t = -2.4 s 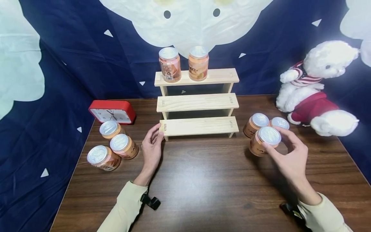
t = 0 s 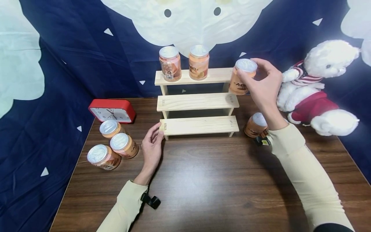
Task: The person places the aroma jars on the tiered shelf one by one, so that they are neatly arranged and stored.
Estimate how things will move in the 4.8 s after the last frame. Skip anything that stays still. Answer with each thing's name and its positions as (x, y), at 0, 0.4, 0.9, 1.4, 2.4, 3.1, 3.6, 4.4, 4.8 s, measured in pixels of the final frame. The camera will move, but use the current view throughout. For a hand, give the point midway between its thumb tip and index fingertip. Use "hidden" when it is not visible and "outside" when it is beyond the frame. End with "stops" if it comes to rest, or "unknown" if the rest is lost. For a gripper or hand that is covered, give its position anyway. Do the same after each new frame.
orange aroma jar with silver lid: (242, 77) (237, 72) (232, 67) (228, 63) stops
right hand: (239, 64) (235, 59) (228, 55) (225, 51) (224, 51) (227, 52) (234, 57) (241, 69) (244, 78)

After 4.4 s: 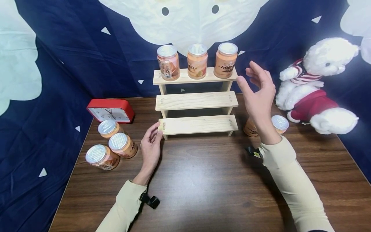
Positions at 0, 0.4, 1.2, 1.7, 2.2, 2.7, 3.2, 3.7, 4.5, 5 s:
orange aroma jar with silver lid: (278, 126) (278, 126) (278, 126) (278, 126) (278, 126) (278, 126) (278, 126) (278, 126) (268, 126) (268, 126)
right hand: (240, 68) (242, 77) (258, 88) (270, 97) (277, 106) (279, 115) (281, 122) (278, 124) (275, 123) (275, 123)

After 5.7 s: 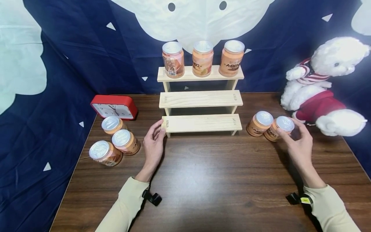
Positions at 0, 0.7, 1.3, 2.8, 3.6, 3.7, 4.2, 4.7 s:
orange aroma jar with silver lid: (279, 129) (287, 129) (289, 130) (258, 126) (233, 121) (232, 120) (222, 116) (213, 113)
right hand: (280, 124) (289, 122) (291, 123) (258, 117) (231, 112) (229, 111) (219, 106) (208, 103)

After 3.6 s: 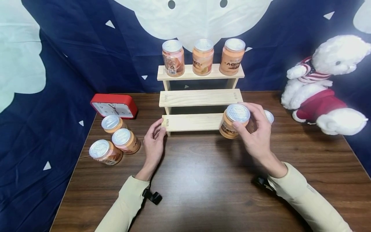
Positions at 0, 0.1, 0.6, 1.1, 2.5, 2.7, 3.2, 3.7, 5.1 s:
orange aroma jar with silver lid: (234, 121) (233, 120) (223, 116) (214, 112) (193, 102) (196, 101) (202, 95) (203, 89) (203, 88)
right hand: (231, 111) (229, 110) (219, 105) (208, 102) (187, 93) (190, 92) (197, 86) (199, 81) (203, 79)

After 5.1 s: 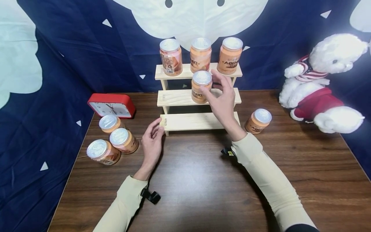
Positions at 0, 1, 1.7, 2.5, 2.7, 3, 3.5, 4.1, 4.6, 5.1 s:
right hand: (201, 78) (216, 87) (240, 102) (256, 110) (257, 112) (258, 113) stops

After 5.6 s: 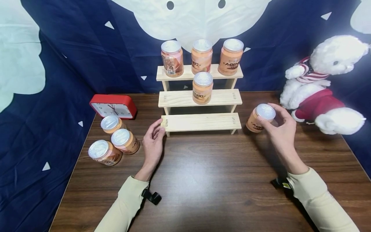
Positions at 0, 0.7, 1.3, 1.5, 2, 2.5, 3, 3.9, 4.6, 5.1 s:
orange aroma jar with silver lid: (260, 119) (258, 112) (250, 103) (246, 101) (237, 97) (234, 93) (232, 89) stops
right hand: (259, 111) (257, 103) (247, 93) (243, 91) (234, 87) (229, 83) (228, 79) (228, 78) (229, 77) (236, 86)

